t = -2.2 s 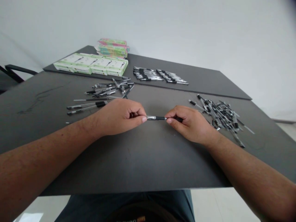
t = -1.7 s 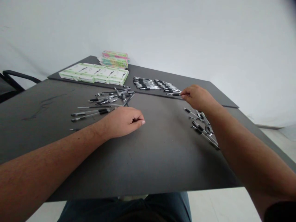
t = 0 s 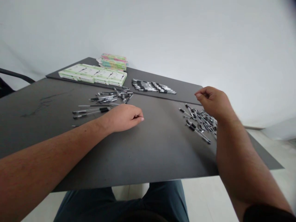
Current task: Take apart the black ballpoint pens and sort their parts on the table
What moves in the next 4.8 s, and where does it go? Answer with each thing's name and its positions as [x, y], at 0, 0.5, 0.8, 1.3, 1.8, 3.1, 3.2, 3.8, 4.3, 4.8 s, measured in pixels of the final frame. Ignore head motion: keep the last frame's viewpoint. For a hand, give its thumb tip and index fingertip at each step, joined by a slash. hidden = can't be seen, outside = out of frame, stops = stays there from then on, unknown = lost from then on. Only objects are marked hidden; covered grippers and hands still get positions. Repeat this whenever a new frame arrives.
clear pen barrel with black grip: hidden hidden [191, 111] [220, 101] [228, 118] [237, 134] [236, 134] [236, 134] [237, 134] [234, 133]
right hand: [197, 96]/[195, 96] [186, 113]/[185, 109] [183, 114]/[182, 110] [217, 103]/[215, 99] [219, 118]/[219, 120] [226, 133]/[228, 135] [226, 133]/[228, 135] [226, 133]/[229, 137] [226, 132]/[231, 136] [227, 131]/[230, 134]

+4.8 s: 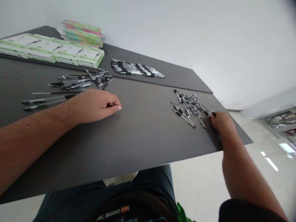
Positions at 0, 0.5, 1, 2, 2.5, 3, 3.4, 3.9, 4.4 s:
clear pen barrel with black grip: [216, 117] [217, 117] [218, 115] [223, 113] [172, 106] [159, 100] [154, 107] [154, 110] [155, 103]
thin ink refill: hidden hidden [208, 107] [213, 104] [156, 101] [138, 95] [130, 95] [127, 99] [118, 88]
thin ink refill: hidden hidden hidden [214, 107] [159, 103] [148, 101] [147, 101] [147, 101] hidden
left hand: [119, 107]/[117, 109] [118, 107]/[116, 108] [119, 107]/[117, 108] [119, 108]/[117, 109] [118, 107]/[117, 109] [120, 104]/[123, 95] [114, 95]/[111, 75] [124, 101]/[122, 99] [111, 87]/[104, 84]
right hand: [210, 115]/[213, 118] [211, 116]/[213, 118] [213, 115]/[216, 116] [215, 112]/[216, 115] [168, 106]/[169, 106] [151, 101]/[153, 103] [145, 104]/[143, 106] [145, 109]/[140, 110] [146, 104]/[144, 102]

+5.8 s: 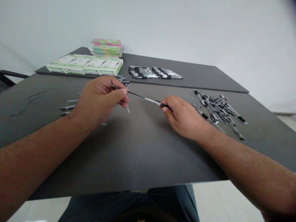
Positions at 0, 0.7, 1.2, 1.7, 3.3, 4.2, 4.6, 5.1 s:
clear pen barrel with black grip: [171, 109] [171, 109] [172, 109] [172, 109] [171, 109] [165, 114] stops
left hand: [130, 95]/[125, 93] [129, 95]/[125, 93] [130, 95]/[126, 93] [130, 95]/[125, 93] [131, 97]/[129, 97] [120, 91]/[122, 84] [91, 82]/[94, 79] [91, 89]/[93, 87]
right hand: [164, 109]/[160, 109] [164, 108]/[160, 108] [164, 109]/[160, 109] [164, 108]/[160, 109] [163, 109]/[158, 109] [160, 115]/[157, 114] stops

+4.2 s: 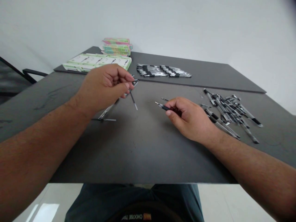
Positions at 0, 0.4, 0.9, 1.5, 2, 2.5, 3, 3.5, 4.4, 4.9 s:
small silver pen tip: hidden hidden hidden hidden hidden hidden [148, 99] [151, 102] [155, 108] [155, 110]
left hand: [130, 88]/[131, 81] [102, 80]/[105, 76] [101, 85]/[103, 84] [96, 82]/[94, 81] [98, 86]/[96, 88] [100, 79]/[97, 78] [151, 100]/[146, 99] [151, 102]/[149, 102] [153, 110]/[153, 109] [154, 112]/[155, 110]

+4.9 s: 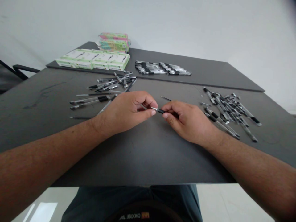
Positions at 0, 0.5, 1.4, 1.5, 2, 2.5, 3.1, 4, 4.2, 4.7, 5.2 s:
clear pen barrel with black grip: [170, 114] [171, 114] [171, 116] [170, 117] [170, 118] [170, 119] [171, 121] [169, 119] [169, 119] [170, 119] [175, 110]
small silver pen tip: [154, 109] [155, 110] [155, 112] [155, 112] [155, 113] [155, 114] [155, 117] [152, 112] [152, 113] [152, 113] [157, 102]
left hand: [153, 112]/[154, 110] [154, 111]/[152, 112] [154, 113]/[153, 114] [154, 113]/[153, 114] [153, 113]/[151, 115] [152, 114]/[152, 117] [153, 116]/[150, 119] [104, 85]/[105, 85] [107, 86]/[104, 88] [105, 80]/[102, 83] [142, 100]/[144, 97]
right hand: [163, 115]/[160, 115] [163, 117]/[162, 116] [162, 119]/[162, 119] [162, 117]/[162, 120] [162, 120]/[162, 119] [161, 119]/[161, 124] [162, 121]/[162, 127] [164, 120]/[159, 121] [164, 120]/[159, 122] [164, 120]/[159, 121] [170, 110]/[161, 109]

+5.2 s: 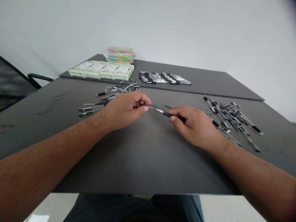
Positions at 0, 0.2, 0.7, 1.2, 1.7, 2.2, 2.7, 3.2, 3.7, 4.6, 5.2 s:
clear pen barrel with black grip: [177, 118] [177, 118] [174, 120] [174, 121] [173, 120] [187, 84] [183, 84] hidden hidden hidden hidden
small silver pen tip: [160, 110] [160, 110] [157, 115] [159, 117] [158, 115] hidden hidden hidden hidden hidden hidden
clear pen cap with black clip: [148, 106] [149, 107] [149, 112] [153, 116] [156, 114] [177, 84] hidden hidden hidden hidden hidden
clear pen barrel with black grip: hidden hidden hidden hidden hidden [221, 129] [221, 129] [221, 129] [221, 129] [234, 120] [228, 140]
left hand: [147, 108]/[148, 106] [147, 110]/[149, 107] [151, 115]/[152, 113] [155, 119]/[152, 117] [155, 117]/[153, 111] [151, 111]/[150, 107] [151, 113]/[151, 110] stops
right hand: [172, 118]/[164, 117] [172, 117]/[164, 116] [170, 119]/[162, 117] [170, 121]/[163, 117] [169, 120]/[164, 119] [185, 86]/[182, 86] [183, 86]/[182, 84] [200, 92]/[197, 92] [226, 123]/[223, 123] [229, 121]/[222, 117] [220, 142]/[217, 141]

